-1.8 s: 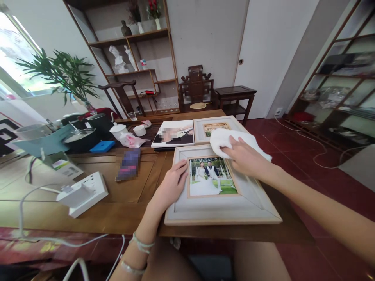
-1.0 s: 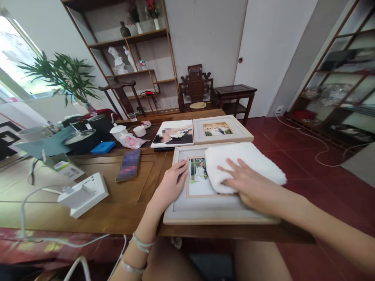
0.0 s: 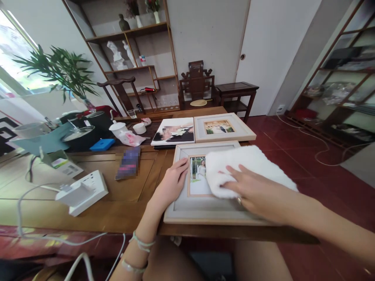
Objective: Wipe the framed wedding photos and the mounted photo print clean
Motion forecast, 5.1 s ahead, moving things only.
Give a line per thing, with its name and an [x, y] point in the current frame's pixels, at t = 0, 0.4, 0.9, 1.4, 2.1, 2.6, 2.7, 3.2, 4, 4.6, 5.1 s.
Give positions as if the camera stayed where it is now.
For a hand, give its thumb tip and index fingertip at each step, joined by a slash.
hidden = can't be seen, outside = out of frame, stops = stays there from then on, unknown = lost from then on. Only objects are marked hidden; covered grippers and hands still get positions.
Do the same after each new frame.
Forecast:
white fluffy cloth: [245, 171] [244, 192] [232, 152] [253, 196] [239, 173] [235, 166] [231, 155] [236, 194] [221, 150] [230, 198] [211, 167]
left hand: [187, 170]/[193, 163] [187, 170]/[193, 163] [187, 170]/[192, 163] [186, 170]/[192, 164] [186, 170]/[192, 163] [187, 170]/[192, 163] [187, 170]/[192, 163] [187, 170]/[192, 162] [187, 170]/[193, 164] [187, 170]/[194, 164] [182, 164]/[189, 156]
right hand: [241, 195]/[222, 192] [239, 219]/[213, 208] [226, 167]/[210, 162] [243, 226]/[216, 213] [231, 195]/[213, 192] [229, 187]/[209, 176] [224, 172]/[207, 162] [238, 227]/[211, 218] [216, 169]/[199, 162] [240, 226]/[209, 220] [203, 189]/[187, 182]

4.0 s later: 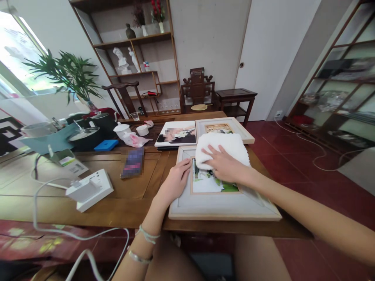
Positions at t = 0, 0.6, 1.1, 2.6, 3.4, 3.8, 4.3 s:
white fluffy cloth: [221, 151] [230, 194] [212, 167] [210, 135] [241, 150] [258, 174] [249, 156]
left hand: [189, 169]/[195, 164] [190, 169]/[195, 164] [186, 163]/[192, 156] [196, 174]/[197, 166] [190, 169]/[194, 164] stops
right hand: [217, 169]/[201, 163] [239, 219]/[211, 214] [205, 187]/[190, 181] [215, 149]/[202, 151] [252, 161]/[233, 162] [264, 192]/[243, 193] [247, 170]/[229, 161]

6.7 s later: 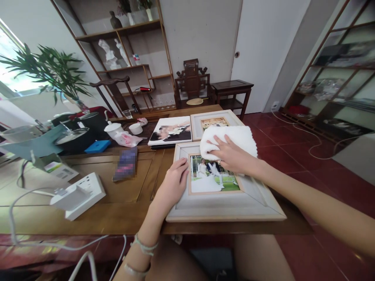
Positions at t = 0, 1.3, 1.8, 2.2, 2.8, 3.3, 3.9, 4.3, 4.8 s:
white fluffy cloth: [228, 144] [240, 188] [225, 150] [226, 167] [231, 140] [214, 193] [218, 150] [220, 125] [218, 146]
right hand: [221, 159]/[207, 153] [245, 213]/[218, 210] [230, 166]/[206, 159] [228, 189]/[206, 187] [228, 157]/[210, 148] [199, 226]/[189, 215] unknown

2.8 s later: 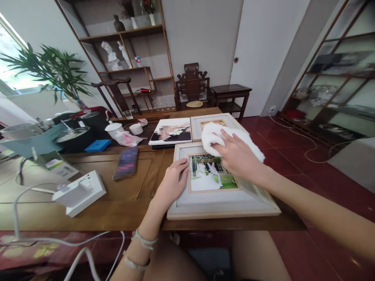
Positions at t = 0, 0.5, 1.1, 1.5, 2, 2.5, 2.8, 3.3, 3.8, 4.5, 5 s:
white fluffy cloth: [230, 140] [212, 191] [217, 150] [219, 126] [217, 146] [242, 159] [237, 172] [233, 143] [250, 168] [233, 144] [247, 184]
right hand: [227, 157]/[209, 149] [198, 222]/[189, 212] unknown

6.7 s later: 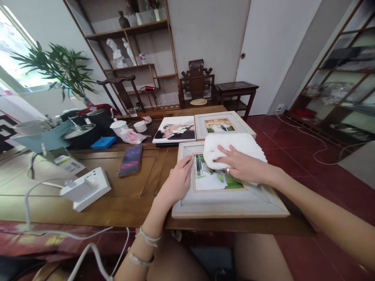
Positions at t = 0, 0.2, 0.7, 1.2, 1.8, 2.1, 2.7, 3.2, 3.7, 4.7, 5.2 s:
white fluffy cloth: [233, 152] [245, 183] [233, 160] [231, 179] [227, 158] [214, 183] [249, 182] [248, 129] [203, 145] [247, 122] [243, 153]
left hand: [190, 170]/[195, 159] [190, 170]/[195, 159] [190, 169]/[195, 159] [190, 169]/[195, 159] [192, 166]/[195, 159] [188, 159]/[193, 155] [193, 164]/[195, 158] [194, 168]/[195, 159] stops
right hand: [231, 168]/[212, 163] [256, 208]/[224, 206] [231, 178]/[209, 170] [234, 200]/[211, 200] [221, 174]/[202, 166] [209, 206]/[192, 198] [252, 211]/[228, 209] [256, 147]/[243, 143] [203, 154]/[190, 157] [252, 135]/[238, 136] [246, 167]/[226, 165]

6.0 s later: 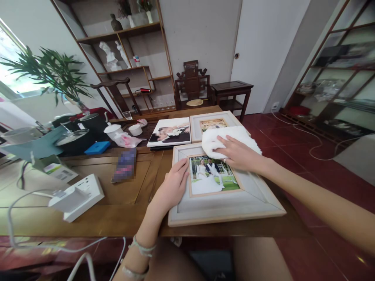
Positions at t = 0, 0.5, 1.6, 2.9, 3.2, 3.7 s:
white fluffy cloth: [229, 143] [256, 197] [244, 207] [226, 159] [220, 148] [231, 198]
right hand: [227, 157]/[212, 152] [262, 228]/[226, 222] [251, 242]/[220, 236] [221, 176]/[205, 169] [218, 166]/[200, 163] [240, 228]/[213, 225]

